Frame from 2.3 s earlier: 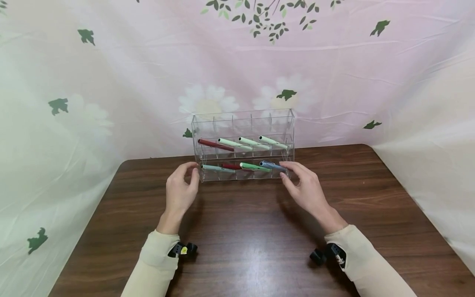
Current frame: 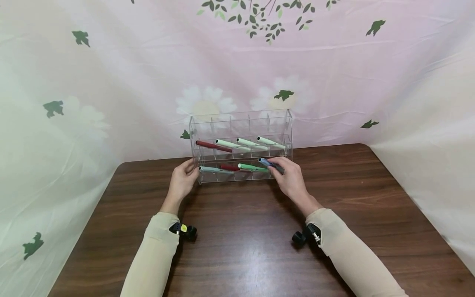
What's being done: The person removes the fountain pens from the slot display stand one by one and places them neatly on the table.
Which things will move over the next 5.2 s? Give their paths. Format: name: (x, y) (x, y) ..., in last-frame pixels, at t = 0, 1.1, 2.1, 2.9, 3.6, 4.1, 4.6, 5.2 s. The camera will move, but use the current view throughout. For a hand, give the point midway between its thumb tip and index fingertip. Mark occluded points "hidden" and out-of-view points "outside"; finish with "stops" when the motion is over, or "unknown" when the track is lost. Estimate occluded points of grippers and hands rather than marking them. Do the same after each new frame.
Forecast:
blue fountain pen: (272, 165) (282, 155) (297, 170) (301, 183) (299, 189) stops
right hand: (272, 165) (287, 152) (302, 163) (305, 174) (304, 180) (305, 178) (308, 172) (301, 164)

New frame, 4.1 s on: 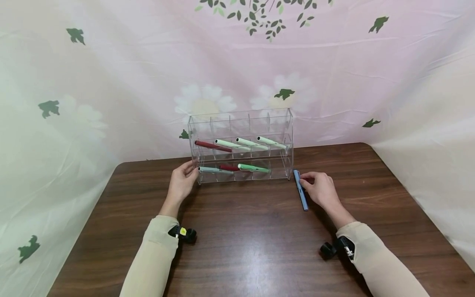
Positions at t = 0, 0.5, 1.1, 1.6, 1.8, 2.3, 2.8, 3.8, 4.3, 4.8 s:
right hand: (306, 179) (309, 172) (302, 164) (297, 159) (294, 157) (287, 153) (282, 147) (272, 140) stops

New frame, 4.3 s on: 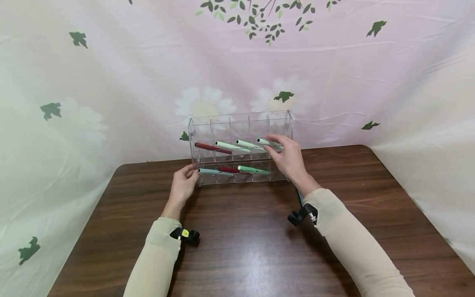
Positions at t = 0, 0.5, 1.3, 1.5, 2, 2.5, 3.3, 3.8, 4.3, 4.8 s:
pale mint-white fountain pen: (271, 144) (271, 145) (277, 142) (277, 141) (279, 138) (286, 140) (295, 147) (300, 156) (303, 163) (304, 171)
right hand: (269, 142) (269, 143) (276, 138) (277, 138) (281, 135) (288, 135) (298, 140) (304, 148) (307, 152) (309, 158)

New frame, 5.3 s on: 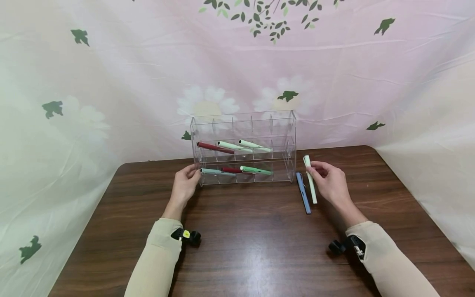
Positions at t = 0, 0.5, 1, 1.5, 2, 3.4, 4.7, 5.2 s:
pale mint-white fountain pen: (310, 179) (312, 187) (312, 191) (309, 192) stops
right hand: (314, 166) (315, 174) (313, 178) (311, 179) (315, 177) (306, 169) (284, 168) (274, 167)

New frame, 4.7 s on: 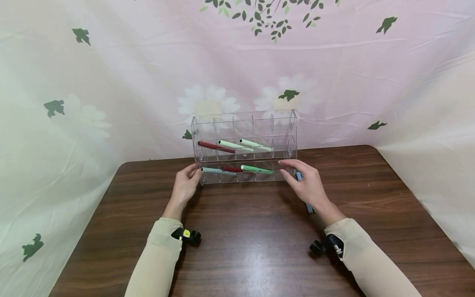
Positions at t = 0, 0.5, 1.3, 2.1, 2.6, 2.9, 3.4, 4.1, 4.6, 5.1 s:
bright green fountain pen: (257, 169) (257, 169) (257, 169) (256, 170) (256, 169) (257, 169) (256, 166) (261, 160) (268, 159) (277, 163)
right hand: (285, 167) (275, 167) (262, 168) (256, 169) (257, 169) (257, 169) (259, 165) (264, 160) (272, 160) (280, 164)

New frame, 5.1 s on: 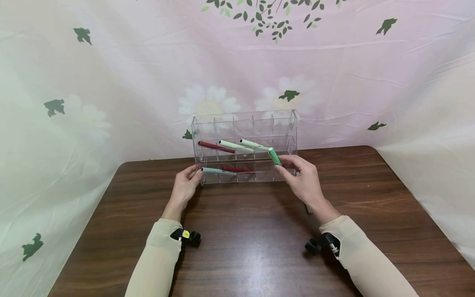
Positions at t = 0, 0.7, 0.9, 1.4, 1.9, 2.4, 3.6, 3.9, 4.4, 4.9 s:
bright green fountain pen: (277, 163) (294, 168) (297, 170) (305, 173) (313, 178) (316, 186) (316, 190) stops
right hand: (280, 164) (297, 164) (300, 166) (308, 167) (316, 172) (320, 177) (320, 183) (320, 183) (322, 174) (315, 165)

